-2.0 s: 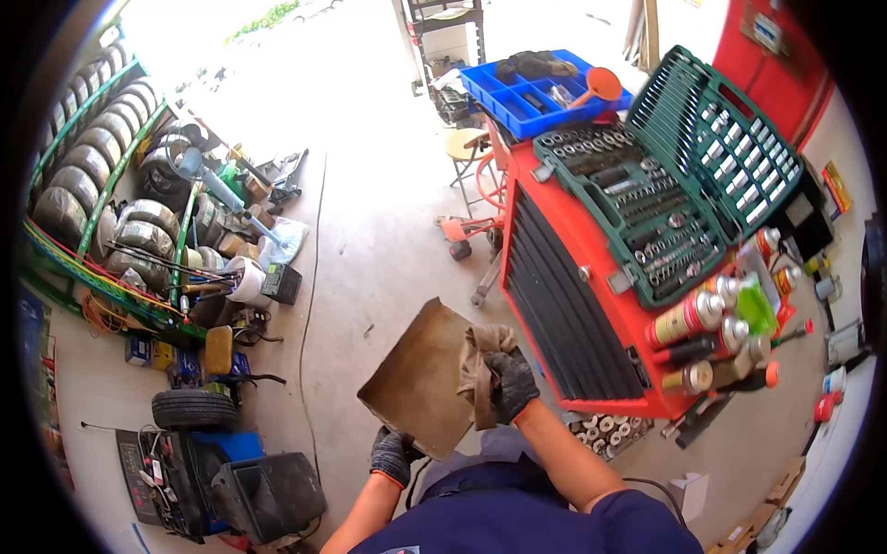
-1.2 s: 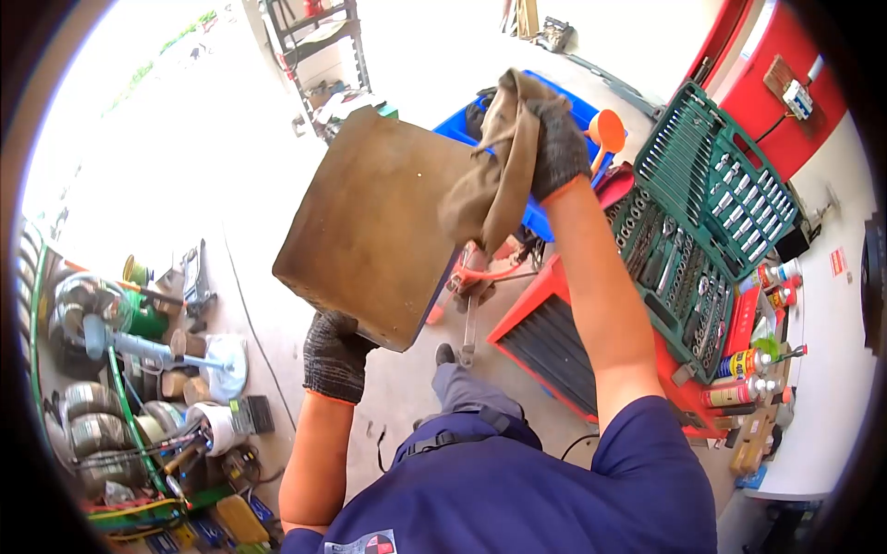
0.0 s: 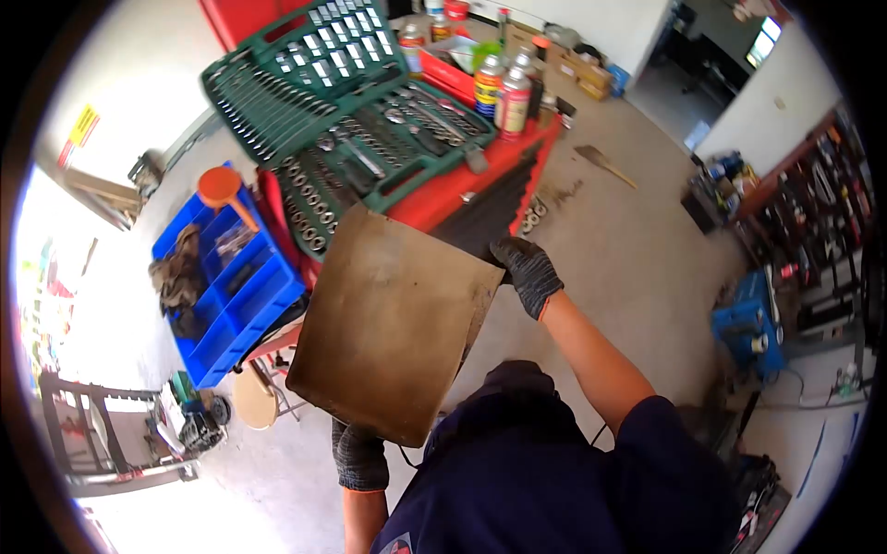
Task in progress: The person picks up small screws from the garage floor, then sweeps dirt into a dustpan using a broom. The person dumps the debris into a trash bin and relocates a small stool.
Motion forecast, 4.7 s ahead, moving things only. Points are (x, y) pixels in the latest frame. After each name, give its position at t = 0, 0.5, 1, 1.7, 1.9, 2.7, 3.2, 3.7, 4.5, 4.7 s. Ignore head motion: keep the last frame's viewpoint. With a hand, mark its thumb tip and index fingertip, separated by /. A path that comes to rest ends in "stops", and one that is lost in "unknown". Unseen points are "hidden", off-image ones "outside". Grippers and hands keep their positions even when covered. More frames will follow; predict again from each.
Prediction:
metal dustpan with blue sides: (391, 325) (623, 244) (597, 198) (596, 193) (594, 197) (605, 210) (603, 205) (612, 203) (586, 249) (583, 257)
straw hand broom: (604, 165) (604, 165) (604, 165) (604, 163) (605, 169) (582, 156) (579, 175) (536, 158) (584, 220) (557, 235)
left hand: (362, 416)/(356, 389) (609, 271)/(605, 262) (599, 212)/(594, 214) (607, 196)/(604, 200) (607, 202)/(601, 207) (616, 220)/(607, 224) (614, 217)/(607, 221) (619, 220)/(610, 221) (619, 249)/(611, 254) (615, 253)/(608, 256)
right hand: (494, 247)/(485, 252) (672, 280)/(670, 281) (680, 240)/(679, 244) (621, 171)/(623, 166) (620, 178)/(621, 174) (601, 154)/(601, 157) (596, 163)/(590, 162) (552, 161)/(548, 160) (589, 211)/(586, 219) (576, 230)/(577, 237)

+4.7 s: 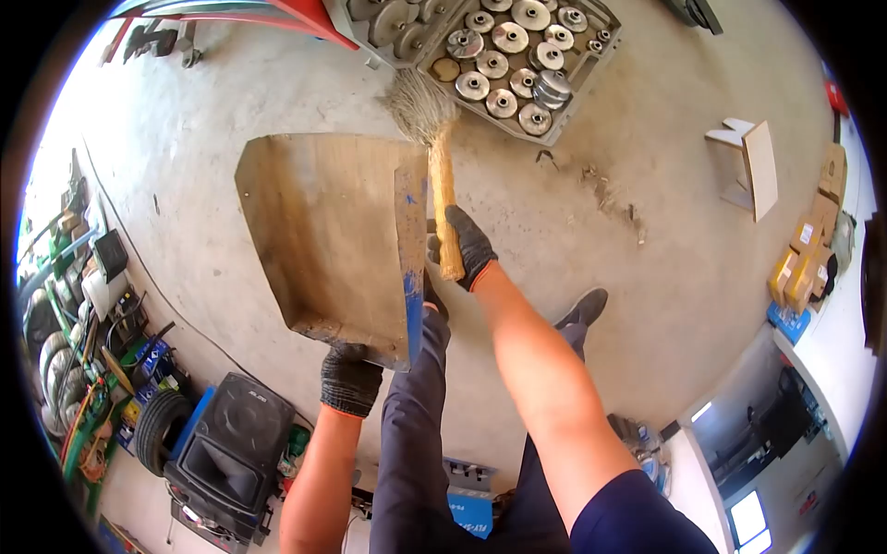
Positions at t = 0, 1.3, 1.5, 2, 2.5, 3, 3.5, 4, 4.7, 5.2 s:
metal dustpan with blue sides: (340, 247) (414, 291) (437, 295) (475, 311) (500, 301) (495, 291) (512, 260) (529, 230) (504, 248) (477, 246)
straw hand broom: (438, 159) (593, 300) (657, 307) (675, 286) (699, 297) (702, 230) (697, 253) (687, 303) (665, 311) (627, 280)
left hand: (358, 348)/(363, 322) (426, 398)/(421, 366) (440, 395)/(434, 367) (475, 394)/(467, 374) (501, 386)/(487, 364) (457, 327)/(451, 307) (482, 294)/(473, 283) (487, 255)/(483, 250) (466, 264)/(454, 261) (443, 276)/(436, 262)
right hand: (449, 210)/(435, 216) (564, 338)/(560, 322) (643, 354)/(637, 336) (635, 317)/(626, 306) (613, 320)/(604, 307) (699, 283)/(708, 258) (693, 320)/(702, 299) (694, 371)/(702, 344) (654, 384)/(660, 360) (610, 363)/(615, 338)

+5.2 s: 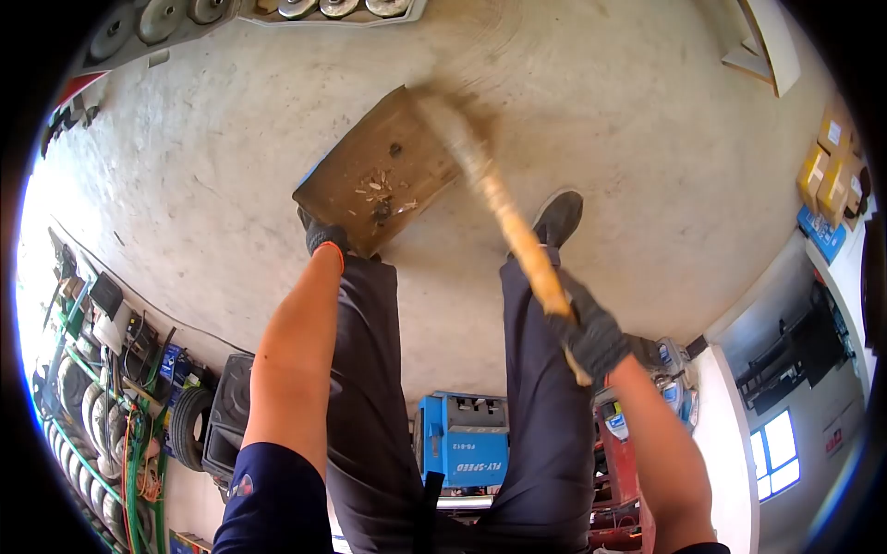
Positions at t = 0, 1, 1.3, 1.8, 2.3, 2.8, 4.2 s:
metal dustpan with blue sides: (377, 172) (333, 171) (316, 238) (171, 473) (121, 448) hidden hidden
straw hand broom: (496, 197) (510, 330) (502, 378) hidden hidden hidden hidden
left hand: (338, 222)/(333, 206) (261, 187)/(265, 178) (245, 305)/(253, 277) (234, 502)/(227, 480) (171, 485)/(162, 466) (66, 429)/(64, 414) unknown
right hand: (554, 319)/(565, 276) (431, 465)/(462, 429) outside/(464, 526) unknown

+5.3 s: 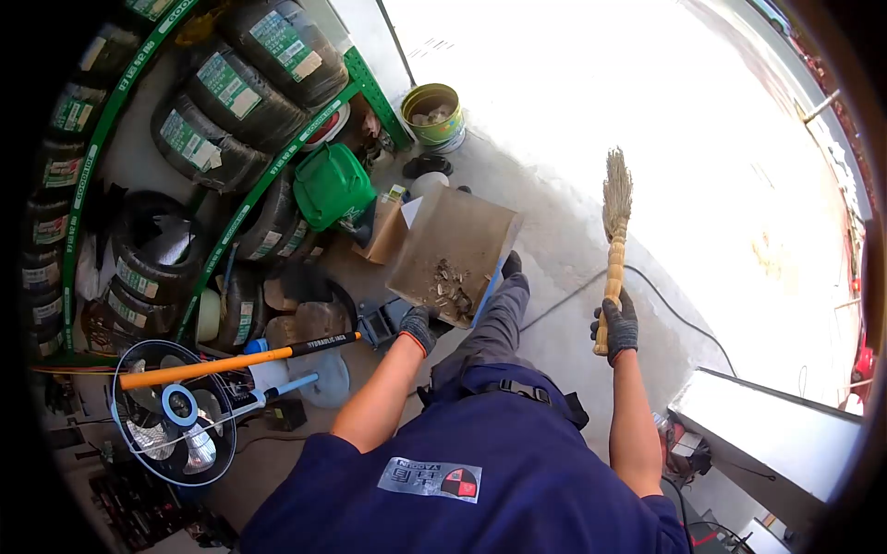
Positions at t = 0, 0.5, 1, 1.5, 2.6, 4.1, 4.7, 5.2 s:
metal dustpan with blue sides: (455, 255) (436, 137) (426, 105) (419, 92) (428, 87) hidden hidden hidden
straw hand broom: (617, 249) (528, 100) (469, 62) (446, 54) (429, 106) hidden hidden hidden
left hand: (440, 306)/(441, 298) (434, 154)/(437, 151) (426, 119)/(428, 123) (421, 109)/(420, 118) (466, 163)/(467, 167) (606, 397)/(606, 392) (482, 521)/(481, 518) (484, 505)/(482, 499)
right hand: (608, 302)/(616, 289) (545, 129)/(549, 126) (489, 66)/(491, 69) (473, 57)/(473, 55) (493, 106)/(492, 105) (500, 423)/(487, 424) (322, 512)/(325, 512) (311, 547)/(312, 545)

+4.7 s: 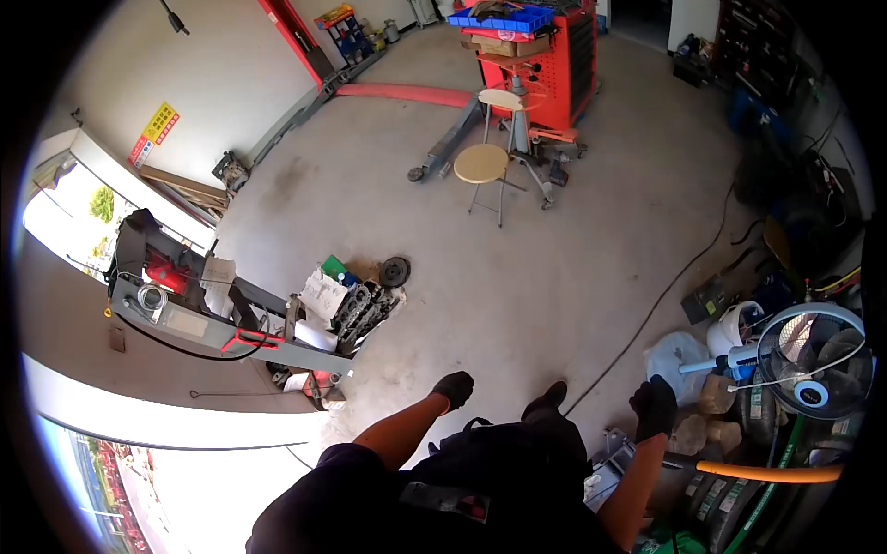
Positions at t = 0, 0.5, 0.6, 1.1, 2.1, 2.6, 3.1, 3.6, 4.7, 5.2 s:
left hand: (470, 384)/(473, 387) (475, 374)/(480, 383) (504, 316)/(506, 326) (572, 130)/(570, 133) (639, 49)/(640, 50) (662, 37)/(662, 40) (640, 27)/(640, 29) (615, 6)/(616, 9) (566, 34)/(565, 36) (566, 48)/(566, 51)
right hand: (658, 380)/(654, 377) (653, 221)/(653, 224) (660, 237)/(664, 239) (672, 185)/(676, 186) (692, 78)/(693, 79) (667, 34)/(664, 36) (640, 21)/(639, 24) (626, 6)/(625, 9) (586, 33)/(587, 35) (582, 42)/(584, 46)

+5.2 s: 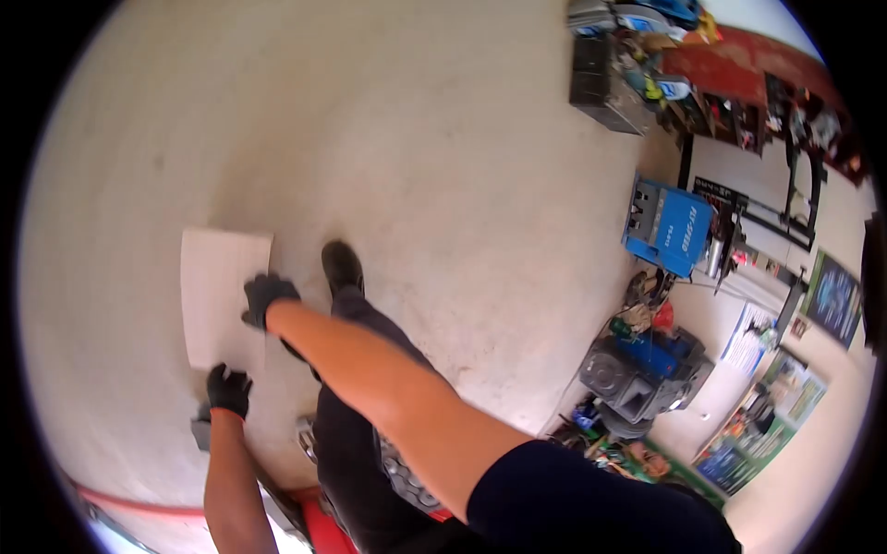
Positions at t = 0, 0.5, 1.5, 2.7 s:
small white stool: (223, 301) (230, 300) (640, 193) (657, 154)
left hand: (216, 363)/(223, 360) (221, 380)/(217, 374) (595, 169)/(584, 156) (611, 165)/(604, 163)
right hand: (244, 308)/(252, 281) (265, 253)/(272, 242) (646, 222)/(630, 227) (658, 194)/(648, 197)

